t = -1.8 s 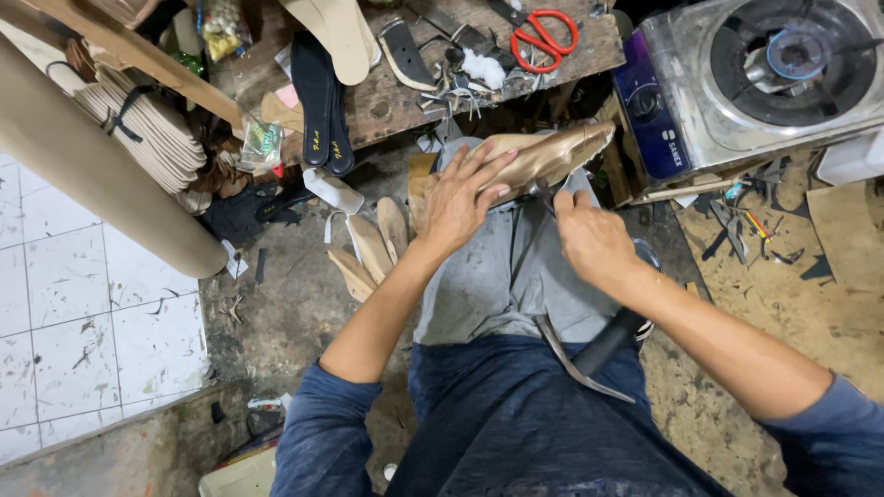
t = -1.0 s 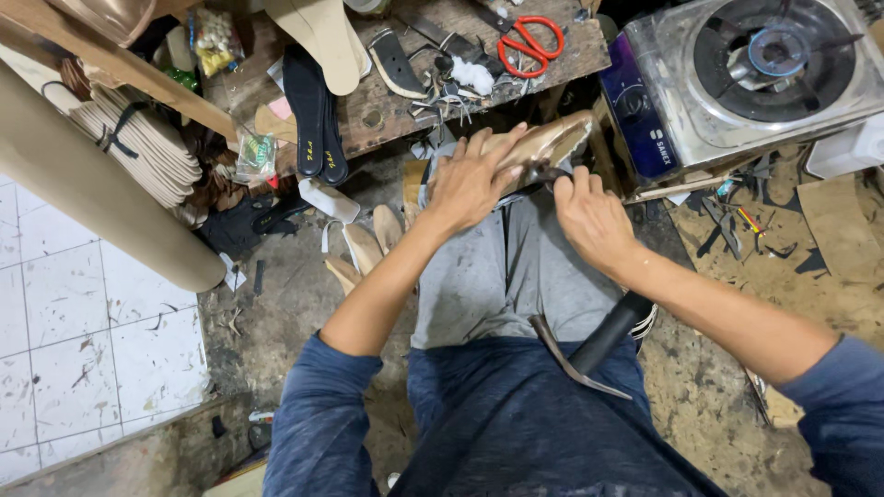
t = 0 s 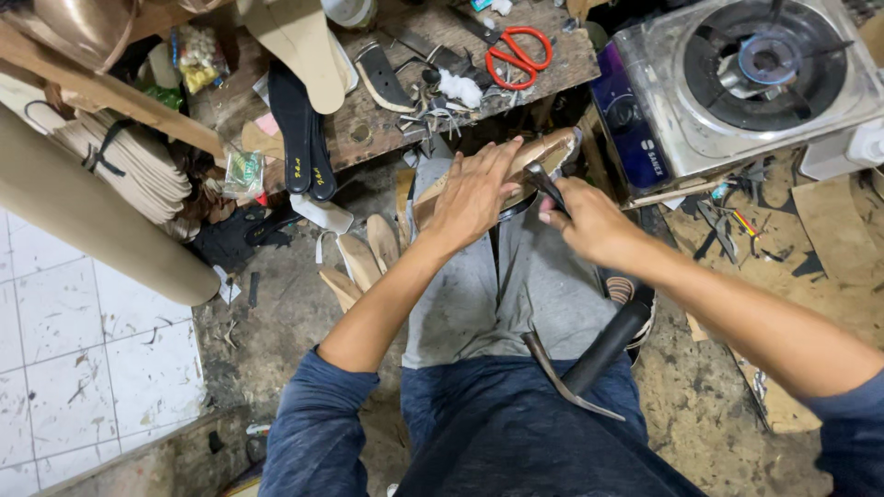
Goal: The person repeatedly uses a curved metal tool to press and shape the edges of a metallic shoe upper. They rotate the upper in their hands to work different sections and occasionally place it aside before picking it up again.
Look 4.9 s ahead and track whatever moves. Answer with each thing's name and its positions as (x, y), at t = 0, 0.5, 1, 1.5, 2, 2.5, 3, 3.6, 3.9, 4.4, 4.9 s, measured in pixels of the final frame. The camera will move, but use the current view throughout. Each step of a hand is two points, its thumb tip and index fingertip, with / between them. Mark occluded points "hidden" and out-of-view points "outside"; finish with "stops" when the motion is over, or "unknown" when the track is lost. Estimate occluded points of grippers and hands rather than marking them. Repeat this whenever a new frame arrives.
black metal pincers: (551, 191) (554, 198) (556, 198) (580, 215) (517, 369) (525, 352) stops
curved-head hammer with black handle: (590, 364) (590, 364) (590, 364) (590, 364) (590, 364) (630, 393) (769, 253) (630, 186) (596, 206) (582, 204) (515, 210)
left hand: (516, 187)/(515, 138) (522, 177)/(527, 141) (522, 179)/(525, 145) (531, 178)/(535, 147) (550, 173)/(537, 152) (515, 218)/(520, 153) (516, 202)/(521, 158) (513, 200)/(518, 163) (517, 201)/(519, 162) (472, 199)/(462, 162) (465, 197)/(460, 163)
right hand: (547, 218)/(553, 209) (569, 218)/(567, 201) (563, 218)/(562, 203) (557, 222)/(561, 225) (543, 370)/(536, 345) (673, 410)/(626, 372) (672, 224)/(674, 199) (597, 186)/(601, 191) (564, 209)/(569, 196) (551, 206)/(553, 200) (505, 223)/(502, 207)

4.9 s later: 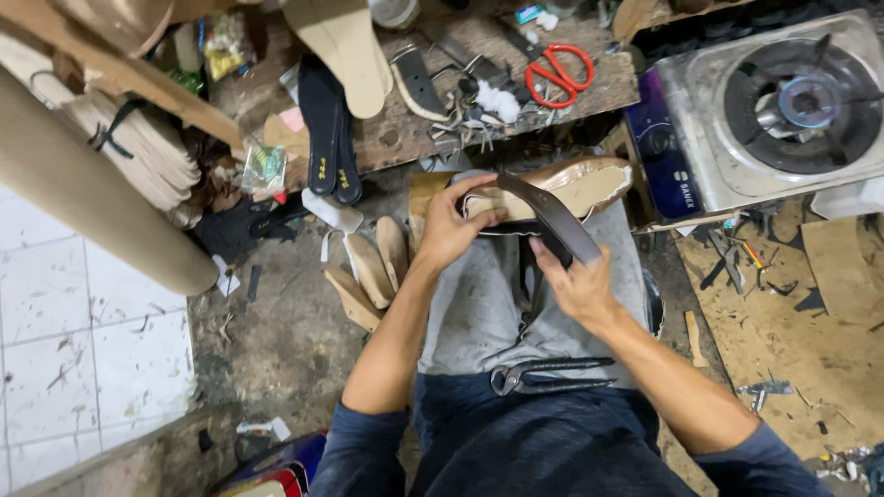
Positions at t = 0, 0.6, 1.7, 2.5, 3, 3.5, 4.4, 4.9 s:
metallic bronze shoe upper on a last: (544, 195) (543, 194) (550, 194) (545, 196) (542, 193) (539, 224) (544, 206) (538, 210)
black metal pincers: (547, 377) (547, 377) (547, 377) (547, 377) (547, 377) (547, 377) (565, 292) (560, 275)
curved-head hammer with black handle: (555, 237) (569, 244) (635, 231) (644, 224) (658, 208) (621, 402) stops
left hand: (498, 216)/(496, 180) (498, 216)/(496, 179) (504, 209)/(502, 174) (498, 210)/(496, 175) (496, 209)/(490, 172) (497, 264)/(491, 221) (526, 231)/(523, 197) (516, 246)/(525, 216)
right hand: (540, 248)/(540, 231) (550, 248)/(558, 231) (602, 223)/(609, 210) (610, 215)/(615, 203) (621, 210)/(623, 217) (629, 369)/(644, 364) (572, 288)/(554, 285) (547, 288)/(543, 274)

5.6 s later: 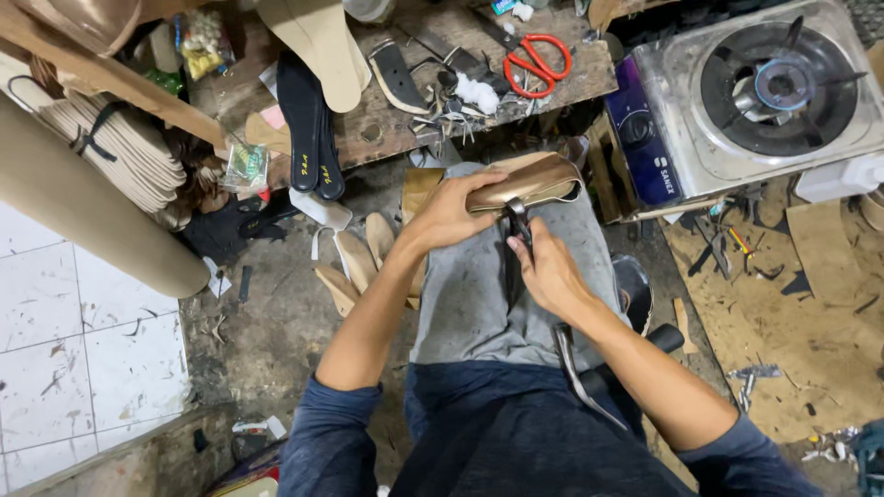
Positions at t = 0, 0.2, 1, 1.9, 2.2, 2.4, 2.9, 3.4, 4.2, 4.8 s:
black metal pincers: (519, 235) (522, 228) (557, 203) (562, 266) (546, 273) (532, 263) (510, 249) (499, 240) (507, 243) (508, 238)
left hand: (494, 210)/(504, 177) (509, 190)/(506, 170) (528, 185)/(540, 148) (545, 185)/(545, 155) (476, 249)/(481, 191) (479, 248)/(492, 200) (476, 245)/(486, 196) (469, 245)/(483, 193) (479, 215)/(486, 182) (485, 208)/(492, 172)
right hand: (514, 241)/(528, 236) (517, 239)/(529, 231) (576, 232)/(570, 213) (540, 271)/(541, 270) (522, 278)/(508, 272) (511, 274)/(501, 268) (504, 269)/(515, 262) (519, 271)/(521, 254) (521, 255)/(522, 243) (533, 255)/(530, 241)

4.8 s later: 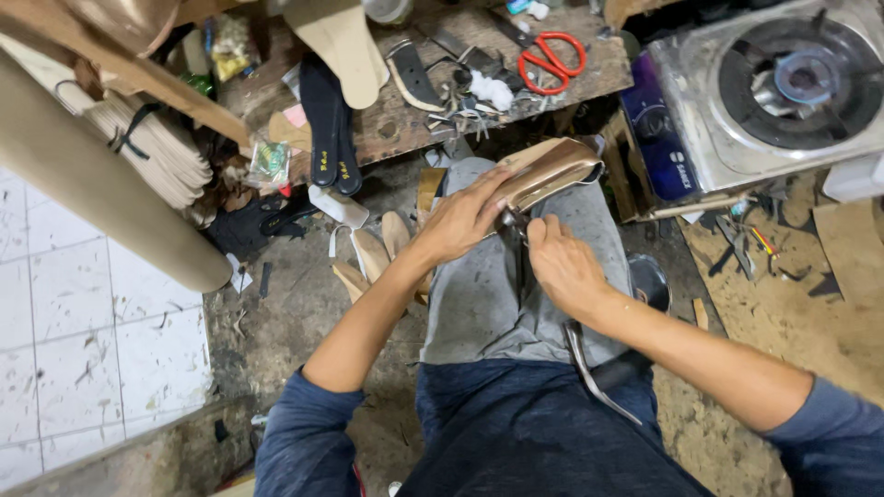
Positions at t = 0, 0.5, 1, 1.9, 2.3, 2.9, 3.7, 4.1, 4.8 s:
metallic bronze shoe upper on a last: (529, 179) (535, 182) (532, 185) (561, 206) stops
black metal pincers: (522, 232) (533, 228) (522, 328) (533, 366) stops
curved-head hammer with black handle: (612, 374) (612, 374) (612, 374) (700, 327) (579, 249) (549, 266) (613, 227) (661, 229) (595, 262)
left hand: (499, 201)/(507, 166) (501, 203)/(509, 168) (512, 196)/(511, 167) (527, 240)/(527, 197) (525, 242)/(527, 197) (515, 241)/(523, 202) stops
right hand: (546, 250)/(544, 235) (532, 250)/(540, 240) (513, 354)/(513, 330) (685, 356)/(687, 333) (556, 262)/(568, 247) (549, 288)/(559, 270) (593, 242)/(597, 240) (627, 220)/(627, 210) (563, 266)/(572, 253)

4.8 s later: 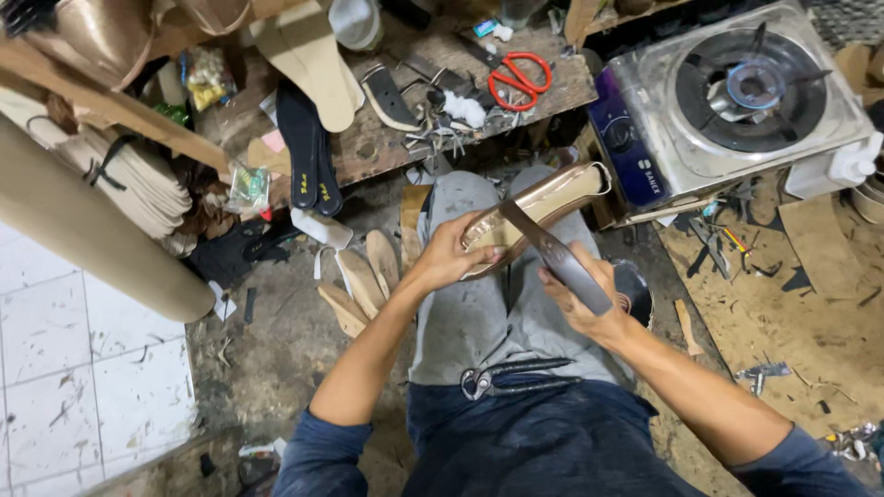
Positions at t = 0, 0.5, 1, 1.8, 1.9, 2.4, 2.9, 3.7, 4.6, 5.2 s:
metallic bronze shoe upper on a last: (532, 217) (533, 216) (543, 250) (471, 196) (477, 202) (495, 244) (538, 212) (527, 255) (786, 107) (830, 67)
curved-head hammer with black handle: (565, 269) (538, 298) (606, 381) stops
left hand: (497, 251)/(495, 215) (491, 261)/(492, 213) (465, 257)/(502, 223) (405, 171)/(493, 156) (413, 172)/(493, 155) (443, 211)/(498, 198) (469, 253)/(486, 269) (507, 198)/(489, 139) (470, 246)/(466, 221) (466, 253)/(476, 241)
right hand: (540, 275)/(548, 262) (540, 316)/(545, 298) (609, 244)/(600, 221) (565, 308)/(540, 249) (549, 302)/(543, 241) (504, 287)/(511, 198) (526, 258)/(531, 147) (567, 266)/(501, 280) (805, 94)/(747, 113) (782, 88)/(838, 83)

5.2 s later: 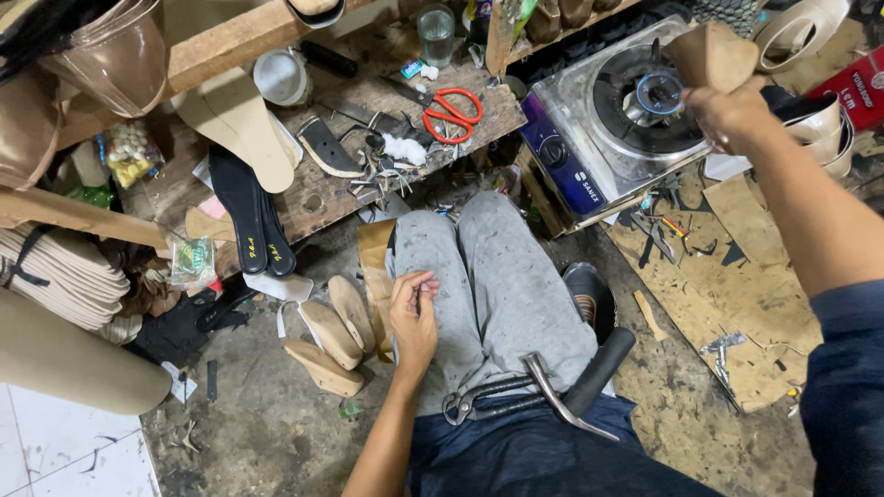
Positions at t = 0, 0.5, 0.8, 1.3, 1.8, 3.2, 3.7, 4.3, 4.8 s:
metallic bronze shoe upper on a last: (713, 72) (688, 91) (546, 214) (430, 224) (440, 254) (462, 295) (469, 304) (476, 284) (484, 286)
black metal pincers: (496, 399) (496, 399) (496, 399) (496, 399) (496, 399) (539, 308) (521, 291) (509, 248) (509, 245)
left hand: (426, 287)/(433, 274) (427, 281)/(431, 266) (485, 214)/(459, 171) (460, 251)/(406, 184) (453, 276)/(434, 227) (433, 222)/(454, 233) (442, 221)/(469, 245) (459, 187)/(476, 214) (469, 193)/(480, 217)
right hand: (678, 94)/(722, 84) (673, 100)/(693, 106) (595, 215)/(523, 225) (491, 315)/(484, 293) (453, 289)/(444, 224) (517, 312)/(536, 301) (509, 313)/(516, 308) (546, 260)/(539, 247) (536, 262)/(530, 250)

